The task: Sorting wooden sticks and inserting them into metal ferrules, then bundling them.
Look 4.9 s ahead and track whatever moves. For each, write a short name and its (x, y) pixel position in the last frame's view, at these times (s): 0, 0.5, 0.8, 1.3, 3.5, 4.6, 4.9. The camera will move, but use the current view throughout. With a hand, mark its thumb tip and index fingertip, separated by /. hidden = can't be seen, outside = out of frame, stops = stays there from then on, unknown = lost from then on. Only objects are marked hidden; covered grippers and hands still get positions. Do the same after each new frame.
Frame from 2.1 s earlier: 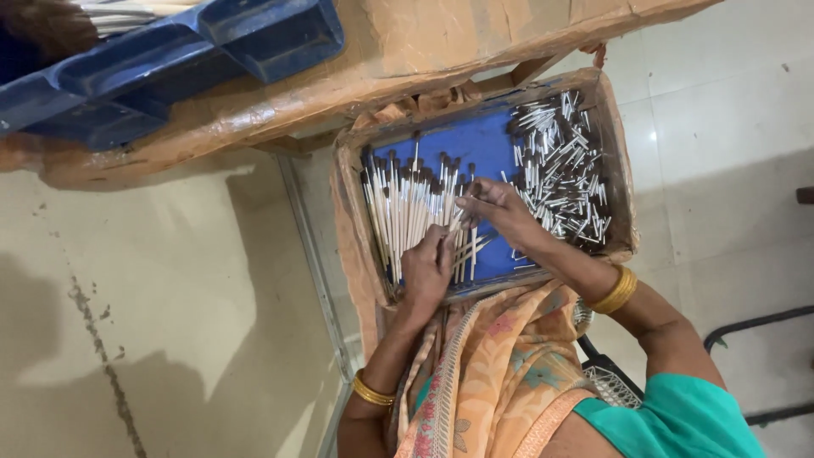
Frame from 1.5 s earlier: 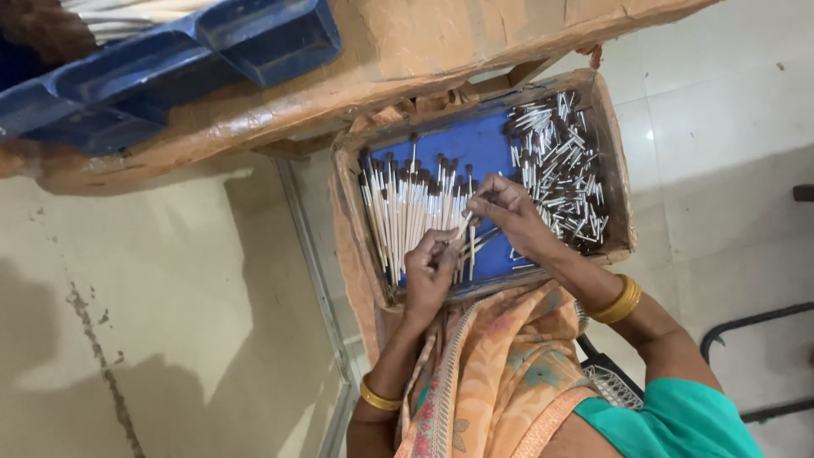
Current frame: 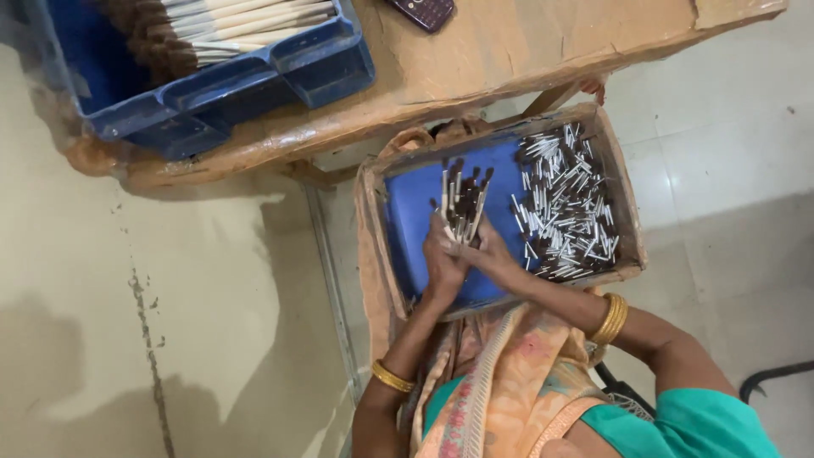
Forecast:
bundle of brushes with dark bristles: (462, 207) (450, 207) (443, 194) outside hidden hidden hidden
bundle of plain wooden sticks: hidden hidden hidden hidden outside (492, 243) (471, 250)
left hand: (476, 236)/(452, 216) (467, 215)/(451, 191) (467, 211)/(452, 193) (444, 221)/(432, 204) (475, 256)/(478, 253) (514, 260)/(518, 234) (492, 251)/(488, 236)
right hand: (449, 247)/(455, 212) (456, 249)/(451, 181) (448, 236)/(453, 184) (369, 51)/outside outside (490, 277)/(475, 263) (489, 268)/(477, 263)

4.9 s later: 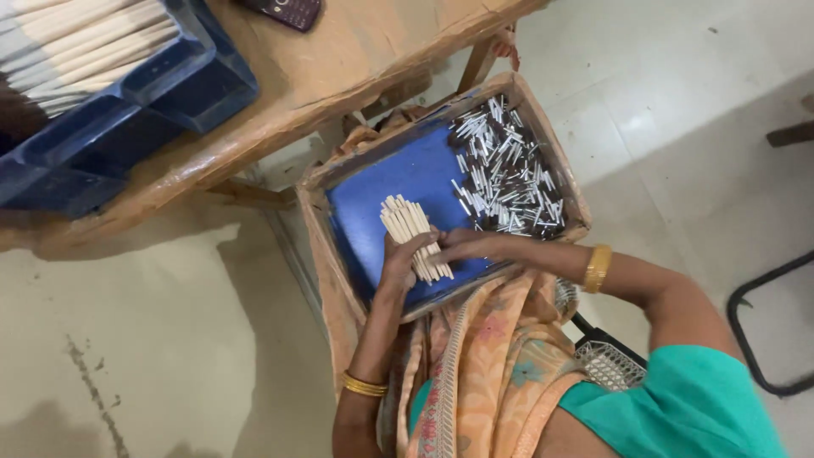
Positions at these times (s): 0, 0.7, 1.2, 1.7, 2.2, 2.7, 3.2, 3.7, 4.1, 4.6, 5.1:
left hand: (433, 234)/(429, 221) (428, 235)/(427, 223) (422, 230)/(417, 217) (417, 229)/(411, 217) (431, 237)/(425, 222) (429, 240)/(424, 226) (426, 240)/(423, 222) (420, 236)/(416, 223) (428, 238)/(423, 225) (422, 240)/(419, 227) (419, 240)/(417, 229)
right hand: (435, 252)/(426, 249) (436, 223)/(432, 215) (445, 211)/(445, 206) (446, 249)/(418, 244) (425, 225)/(426, 217) (431, 212)/(430, 213) (443, 217)/(443, 215) (455, 255)/(419, 244) (429, 218)/(436, 221) (438, 211)/(436, 214) (429, 259)/(425, 238)

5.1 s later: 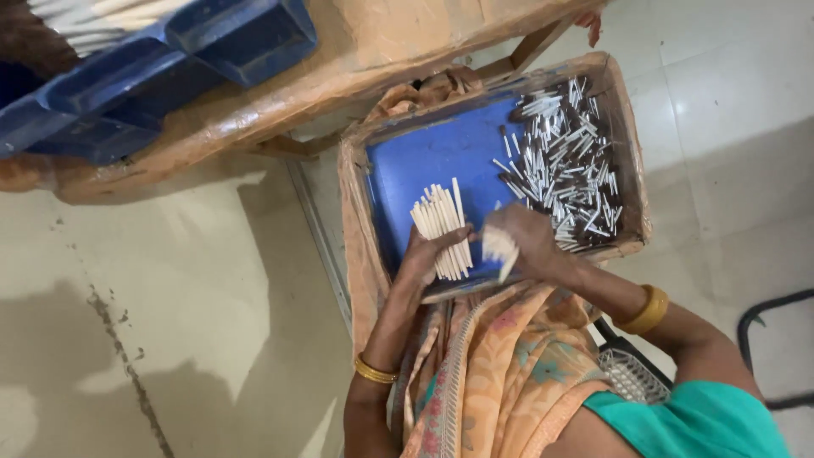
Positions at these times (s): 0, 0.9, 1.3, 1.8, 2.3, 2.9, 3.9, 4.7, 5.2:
right hand: (475, 256)/(475, 233) (480, 220)/(483, 224) (489, 208)/(488, 206) (502, 218)/(501, 213) (486, 252)/(476, 241) (491, 259)/(484, 231) (501, 229)/(499, 216) (485, 240)/(482, 225) (493, 247)/(484, 226)

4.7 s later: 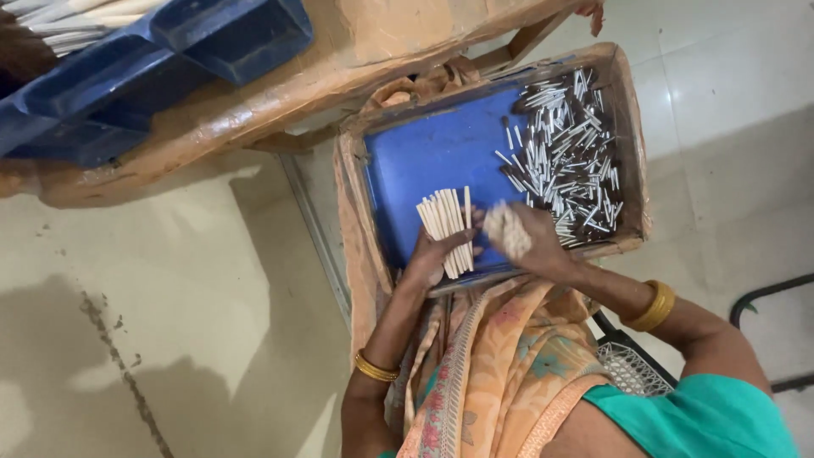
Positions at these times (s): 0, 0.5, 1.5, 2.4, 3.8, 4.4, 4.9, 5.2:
bundle of plain wooden sticks: (453, 234) (458, 240) (474, 226) (469, 228) (473, 227) (462, 250) (470, 256) (490, 217)
left hand: (472, 233)/(473, 213) (466, 248)/(474, 219) (472, 250)/(471, 219) (471, 250)/(467, 216) (461, 239)/(462, 207) (454, 256)/(469, 212) (456, 250)/(468, 217) (451, 239)/(466, 206)
right hand: (487, 242)/(484, 227) (495, 249)/(486, 227) (474, 225)/(473, 211) (467, 234)/(466, 218) (473, 231)/(474, 210) (486, 273)/(467, 249) (495, 264)/(462, 250) (475, 241)/(472, 211)

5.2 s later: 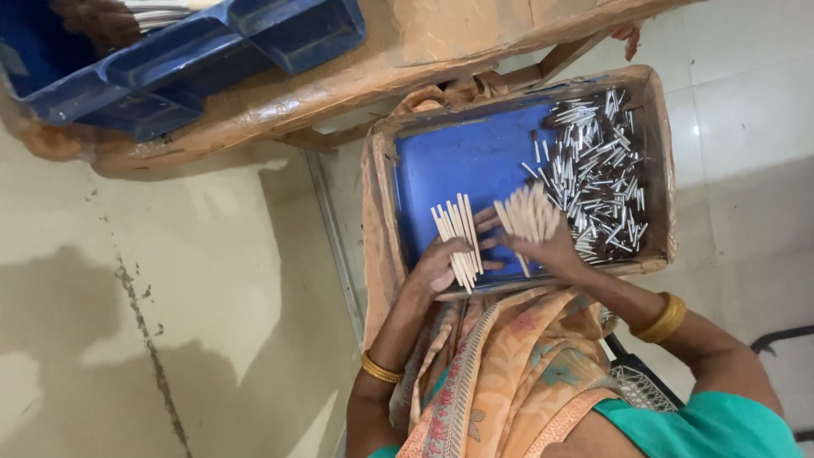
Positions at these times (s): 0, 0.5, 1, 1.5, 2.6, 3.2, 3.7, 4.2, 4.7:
bundle of plain wooden sticks: (515, 226) (487, 224) (530, 233) (506, 253) outside outside outside outside outside
left hand: (474, 244)/(492, 213) (476, 249)/(484, 225) (477, 238)/(487, 221) (493, 199)/(518, 203) outside outside outside outside outside
right hand: (498, 248)/(497, 219) (476, 237)/(477, 219) (518, 252)/(529, 219) (507, 239)/(486, 235) outside (552, 60)/outside outside outside outside

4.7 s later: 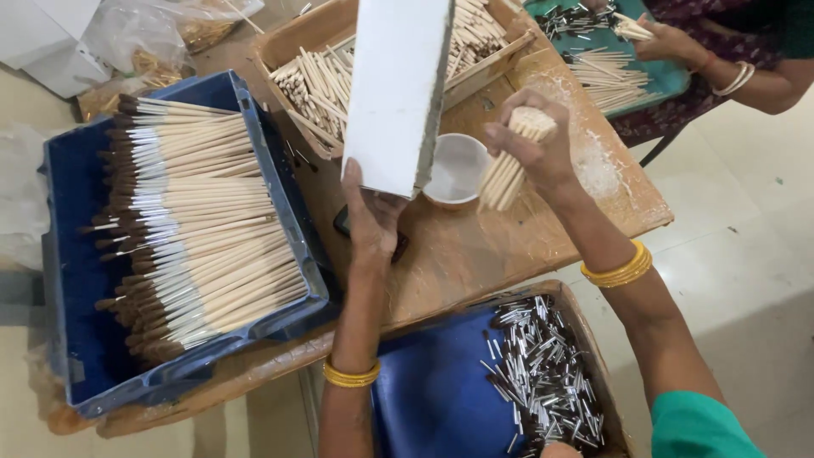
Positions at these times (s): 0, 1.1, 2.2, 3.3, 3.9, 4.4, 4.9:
bundle of plain wooden sticks: (515, 158) (455, 155) (590, 121) (606, 105) (611, 331) (421, 441) outside
white cardboard box: (397, 92) (355, 101) (427, 103) (487, 161) (475, 192) hidden hidden
left hand: (346, 166)/(373, 154) (335, 179)/(362, 152) (379, 172)/(361, 153) (460, 224)/(437, 158) (524, 385)/(540, 375) (439, 439)/(443, 426) outside
right hand: (496, 129)/(512, 124) (430, 141)/(443, 131) (625, 72)/(626, 76) (579, 93)/(592, 96) (662, 328)/(651, 323) outside (490, 409)/(490, 393)

